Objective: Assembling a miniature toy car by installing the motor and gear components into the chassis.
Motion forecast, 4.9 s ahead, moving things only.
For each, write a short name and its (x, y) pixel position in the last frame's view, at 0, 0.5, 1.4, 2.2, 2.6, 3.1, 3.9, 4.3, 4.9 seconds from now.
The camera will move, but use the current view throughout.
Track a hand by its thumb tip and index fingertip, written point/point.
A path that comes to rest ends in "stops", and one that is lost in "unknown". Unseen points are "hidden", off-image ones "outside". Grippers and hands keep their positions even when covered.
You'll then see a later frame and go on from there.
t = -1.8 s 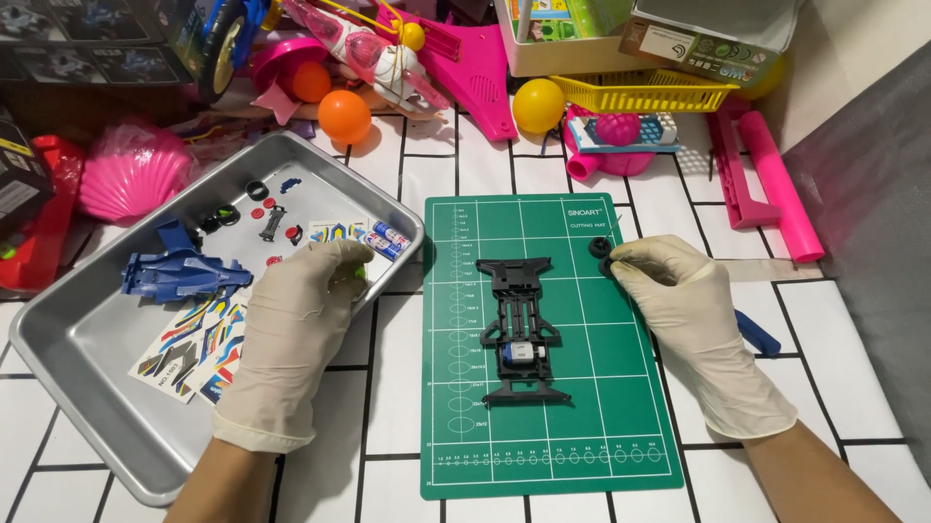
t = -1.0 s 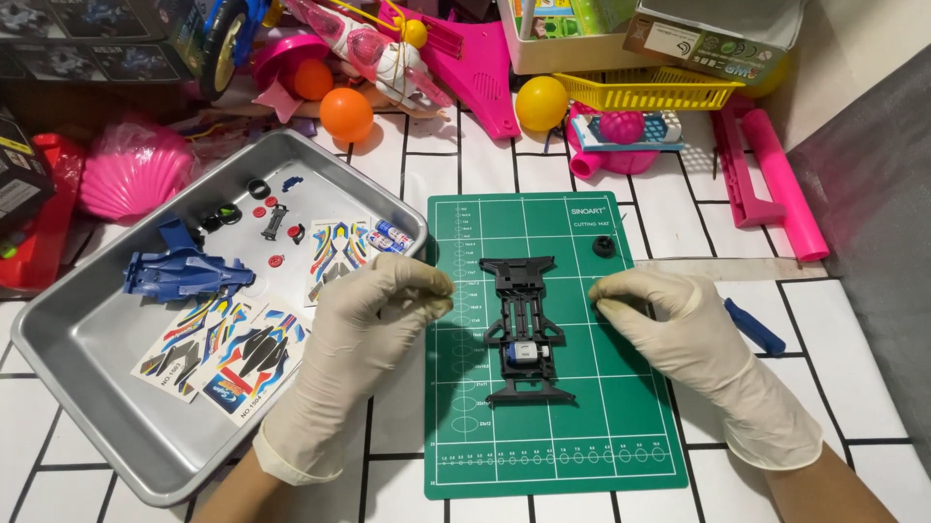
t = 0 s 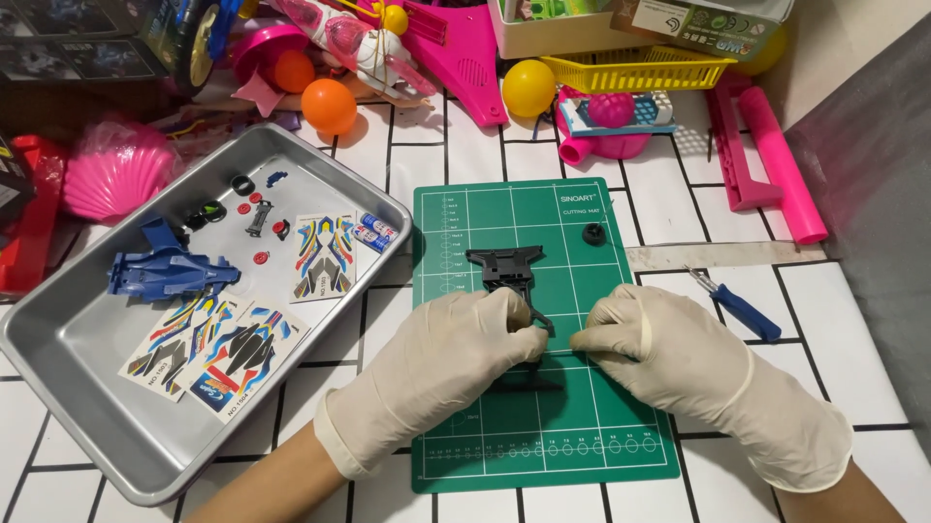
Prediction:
black toy car chassis with motor: (512, 298) (512, 298) (512, 298) (509, 316) (511, 319) (500, 304) (451, 303) (440, 306) (444, 308)
small green gear: hidden hidden hidden (534, 354) hidden hidden hidden hidden (505, 341)
black wheel on metal axle: (567, 352) (564, 355) (562, 354) (565, 354) (561, 358) (552, 346) (531, 345) (520, 347) (528, 352)
left hand: (524, 351)/(522, 346) (520, 336)/(523, 347) (520, 340)/(520, 350) (530, 356)/(496, 284) (535, 356)/(503, 261) (522, 344)/(469, 244) (503, 348)/(488, 290) (498, 350)/(486, 287) (507, 352)/(490, 291)
right hand: (590, 349)/(574, 349) (583, 356)/(568, 351) (585, 351)/(567, 351) (585, 350)/(571, 350) (579, 353)/(569, 355) (574, 332)/(561, 338) (557, 338)/(538, 337) (545, 351)/(529, 339) (551, 354)/(533, 339)

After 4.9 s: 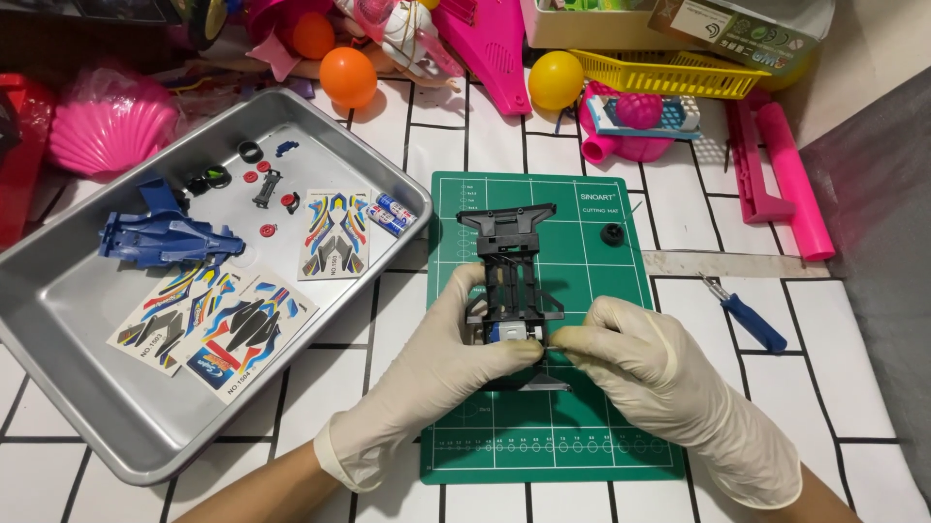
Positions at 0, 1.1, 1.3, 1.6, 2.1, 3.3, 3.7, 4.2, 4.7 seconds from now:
small green gear: (532, 336) (531, 343) (530, 342) hidden hidden hidden hidden hidden (527, 363)
black wheel on metal axle: (548, 347) (547, 355) (546, 354) (546, 354) (549, 356) (541, 358) (539, 363) stops
left hand: (538, 346)/(517, 283) (528, 357)/(511, 276) (530, 355)/(507, 270) (530, 352)/(511, 261) (532, 353)/(512, 264) (527, 357)/(502, 271) (527, 359)/(508, 276) (528, 360)/(513, 280) (528, 361)/(517, 286)
right hand: (572, 351)/(556, 335) (567, 355)/(553, 341) (565, 356)/(553, 342) (563, 354)/(553, 347) (562, 356)/(556, 347) (552, 360)/(548, 357) (548, 363)/(546, 358) (546, 370)/(540, 362) (545, 367)/(539, 365)

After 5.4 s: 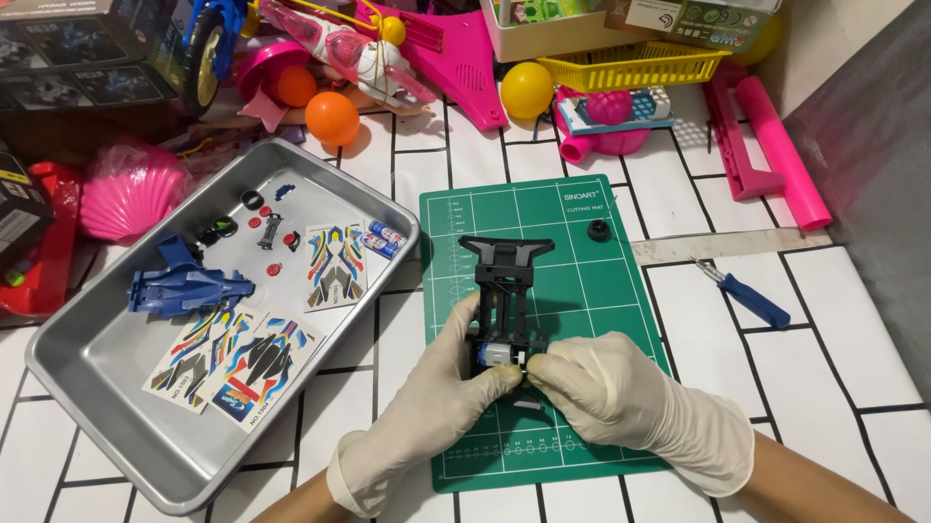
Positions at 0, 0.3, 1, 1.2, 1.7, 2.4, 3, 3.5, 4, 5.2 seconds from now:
black toy car chassis with motor: (503, 320) (500, 309) (483, 304) (483, 307) (486, 311) stops
small green gear: (521, 368) (522, 358) (510, 347) (510, 350) (513, 356) stops
black wheel on metal axle: (528, 370) (532, 358) (581, 342) (576, 347) (566, 353) (542, 356) (538, 354) (537, 357) stops
left hand: (518, 368)/(504, 293) (505, 354)/(495, 278) (514, 355)/(484, 278) (516, 358)/(491, 291) (517, 364)/(497, 302) (517, 366)/(499, 306) (517, 363)/(498, 303) (513, 366)/(497, 306) (516, 364)/(498, 305) (520, 367)/(503, 313)
right hand: (540, 368)/(535, 373) (537, 358)/(538, 355) (561, 365)/(550, 340) (558, 366)/(544, 345) (552, 350)/(546, 358) (552, 350)/(544, 355) (554, 341)/(558, 355) (552, 344)/(553, 357) (549, 347)/(551, 365) (547, 349)/(559, 373)

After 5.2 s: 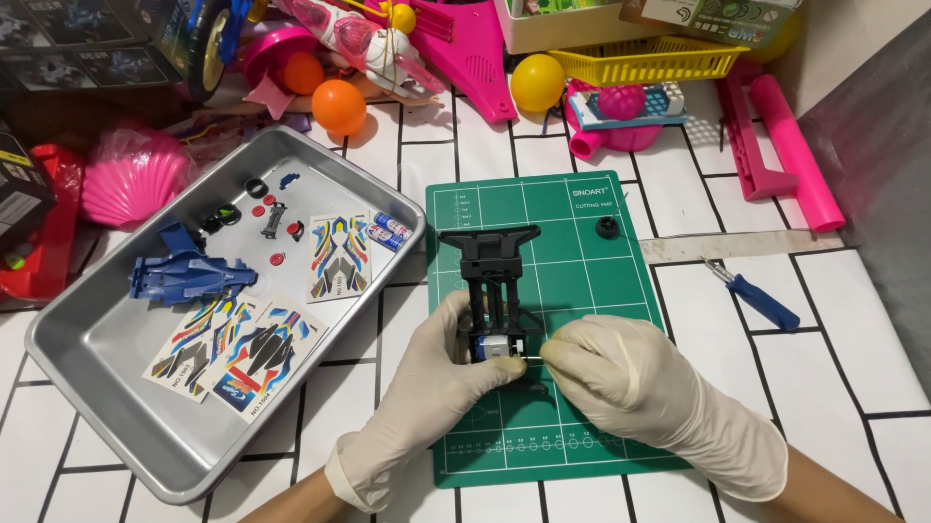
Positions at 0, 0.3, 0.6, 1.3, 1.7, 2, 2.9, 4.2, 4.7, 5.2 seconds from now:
left hand: (525, 363)/(508, 308) (527, 363)/(507, 310) (528, 365)/(506, 309) (526, 364)/(506, 307) (528, 361)/(505, 311) (526, 362)/(504, 311) (522, 358)/(505, 300) (514, 347)/(494, 285) (514, 350)/(497, 294) (510, 342)/(501, 284)
right hand: (553, 346)/(565, 370) (548, 352)/(550, 362) (544, 354)/(539, 361) (547, 349)/(551, 365) (547, 349)/(548, 363) (545, 348)/(552, 366) (536, 346)/(536, 354) (546, 365)/(541, 330) stops

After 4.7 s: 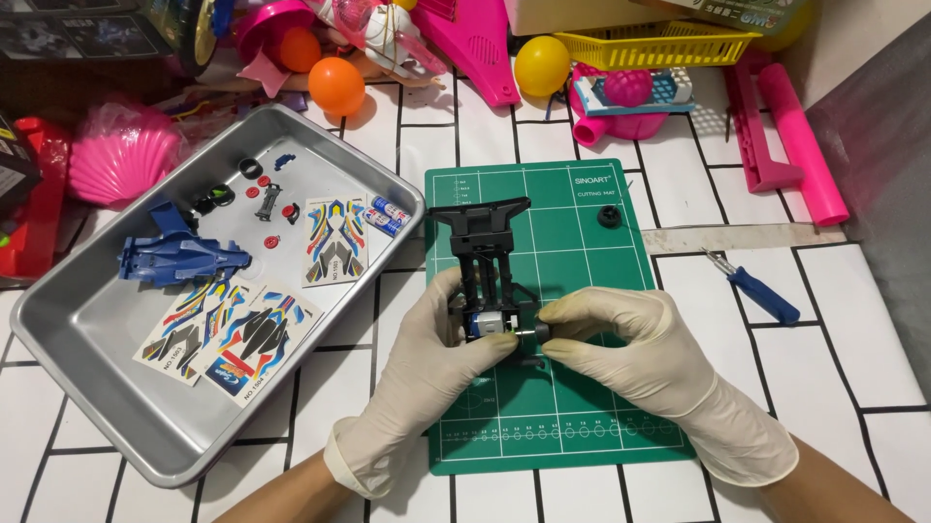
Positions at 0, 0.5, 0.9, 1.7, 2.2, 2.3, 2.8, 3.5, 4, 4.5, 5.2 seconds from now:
left hand: (514, 337)/(498, 280) (511, 329)/(502, 270) (470, 310)/(488, 280) (472, 311)/(487, 276) (477, 313)/(488, 276) (506, 319)/(501, 274) (514, 336)/(497, 278) stops

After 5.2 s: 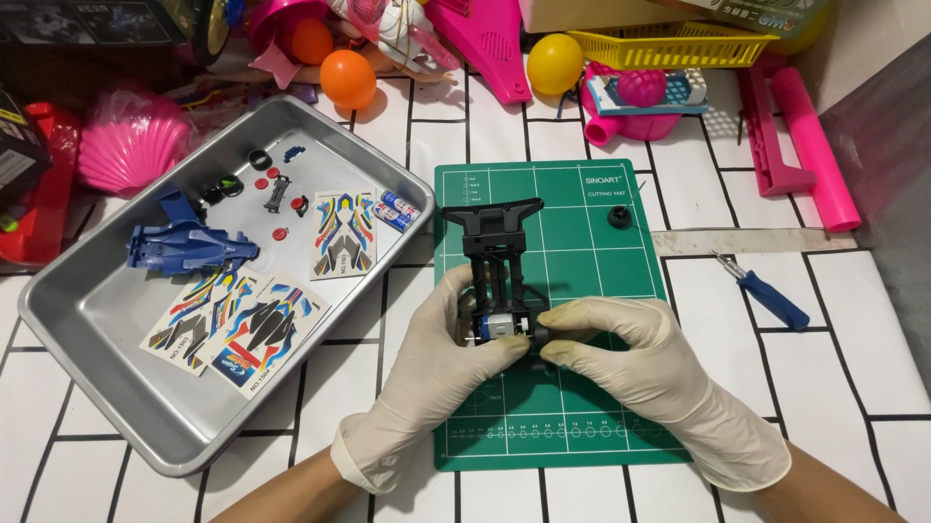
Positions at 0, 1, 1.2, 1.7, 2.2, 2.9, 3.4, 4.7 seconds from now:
black toy car chassis with motor: (498, 286) (499, 284) (498, 283) (500, 280) (527, 284) (557, 286) (570, 276) (567, 261)
small green gear: (524, 333) (523, 333) (522, 332) (525, 332) (552, 333) hidden hidden hidden
black wheel on metal axle: (541, 336) (539, 334) (540, 334) (543, 333) (568, 328) hidden hidden hidden
left hand: (527, 339)/(507, 274) (520, 336)/(505, 267) (521, 336)/(507, 267) (497, 320)/(505, 263) (526, 333)/(519, 285) (552, 338)/(537, 285) (423, 278)/(435, 220) (382, 266)/(395, 226)
right hand: (544, 355)/(541, 322) (542, 355)/(546, 326) (543, 353)/(550, 330) (545, 350)/(553, 341) (579, 315)/(560, 252) (555, 317)/(546, 274) (561, 313)/(563, 265) (561, 296)/(566, 241)

